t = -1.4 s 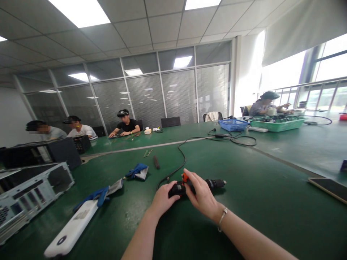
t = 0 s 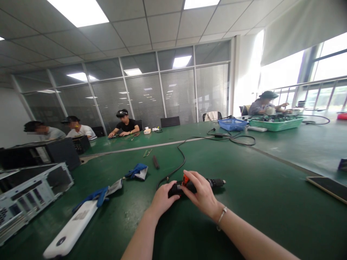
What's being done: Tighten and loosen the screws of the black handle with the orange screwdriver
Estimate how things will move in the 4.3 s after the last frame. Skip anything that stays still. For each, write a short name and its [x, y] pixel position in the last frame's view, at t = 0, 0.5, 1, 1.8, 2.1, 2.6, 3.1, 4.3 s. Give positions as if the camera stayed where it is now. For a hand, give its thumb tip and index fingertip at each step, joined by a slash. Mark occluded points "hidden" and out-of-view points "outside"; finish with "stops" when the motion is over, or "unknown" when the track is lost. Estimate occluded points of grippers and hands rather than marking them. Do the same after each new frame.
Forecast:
orange and black screwdriver: [186, 180] [187, 179] [186, 178] [187, 180] [187, 180] [187, 178] [193, 173] [188, 172]
right hand: [186, 186]/[183, 172] [187, 184]/[185, 170] [187, 185]/[184, 170] [187, 185]/[184, 171] [186, 186]/[184, 171] [188, 185]/[187, 169] [192, 178]/[195, 164] [189, 178]/[187, 163]

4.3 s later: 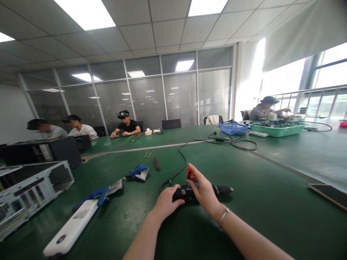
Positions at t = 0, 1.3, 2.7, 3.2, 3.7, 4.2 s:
orange and black screwdriver: [190, 174] [183, 167] [188, 167] stops
left hand: [184, 203]/[182, 187] [184, 201]/[181, 185] [184, 201]/[180, 185] [183, 198]/[180, 186] [183, 196]/[180, 184] [183, 195]/[179, 183]
right hand: [190, 180]/[189, 165] [184, 173]/[182, 156] [187, 173]/[188, 158] stops

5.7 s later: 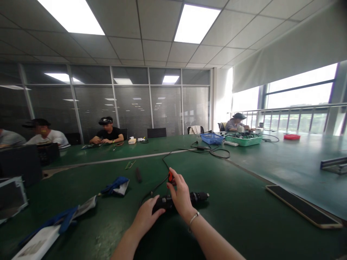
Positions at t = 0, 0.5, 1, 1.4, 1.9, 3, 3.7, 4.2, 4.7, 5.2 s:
orange and black screwdriver: [171, 178] [167, 184] [162, 191] [162, 191] [162, 191] [153, 189] stops
black handle cover shell: [169, 202] [167, 203] [168, 204] [168, 204] [168, 204] [180, 202] stops
left hand: [164, 210]/[161, 196] [165, 213]/[161, 198] [164, 213]/[161, 207] [165, 214]/[161, 207] [164, 215]/[159, 192] [160, 210]/[160, 208] [160, 211]/[162, 207] stops
right hand: [171, 184]/[170, 169] [167, 191]/[169, 176] [162, 197]/[161, 184] [163, 197]/[161, 184] [163, 197]/[162, 184] [155, 193]/[149, 179] stops

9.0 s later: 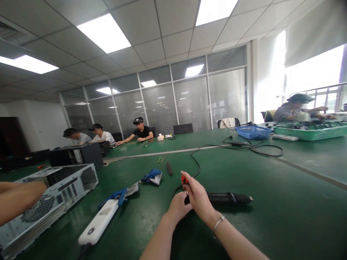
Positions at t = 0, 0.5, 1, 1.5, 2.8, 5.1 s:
orange and black screwdriver: [184, 180] [195, 170] [202, 246] [212, 241] stops
black corded electric screwdriver body: [217, 198] [220, 197] [214, 199] [214, 199] [304, 180] [319, 191]
black handle cover shell: [213, 197] [198, 197] [208, 197] [207, 196] [299, 176] [271, 180]
left hand: [194, 203]/[193, 201] [198, 206]/[195, 196] [198, 208]/[195, 197] [199, 208]/[195, 195] [193, 203]/[194, 197] unknown
right hand: [188, 185]/[182, 173] [195, 178]/[198, 163] [200, 256]/[188, 247] [215, 203]/[209, 193] [310, 187]/[324, 194] [278, 187]/[284, 189]

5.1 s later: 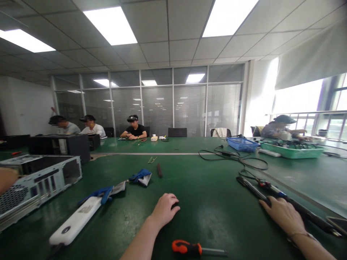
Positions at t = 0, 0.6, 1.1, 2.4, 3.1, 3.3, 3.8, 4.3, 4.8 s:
black corded electric screwdriver body: [296, 207] [296, 207] [296, 207] [273, 197] [202, 191] [195, 198] [196, 200] [198, 199] [194, 199]
black handle cover shell: [255, 191] [233, 189] [195, 205] [195, 212] [196, 214] [196, 213] [197, 217] [198, 209] [193, 194]
right hand: [260, 199]/[266, 202] [240, 200]/[241, 195] [213, 211]/[206, 203] [269, 198]/[273, 199] [209, 198]/[205, 188] [202, 205]/[197, 193] [207, 208]/[200, 197] [213, 192]/[209, 188] [203, 203]/[197, 191]

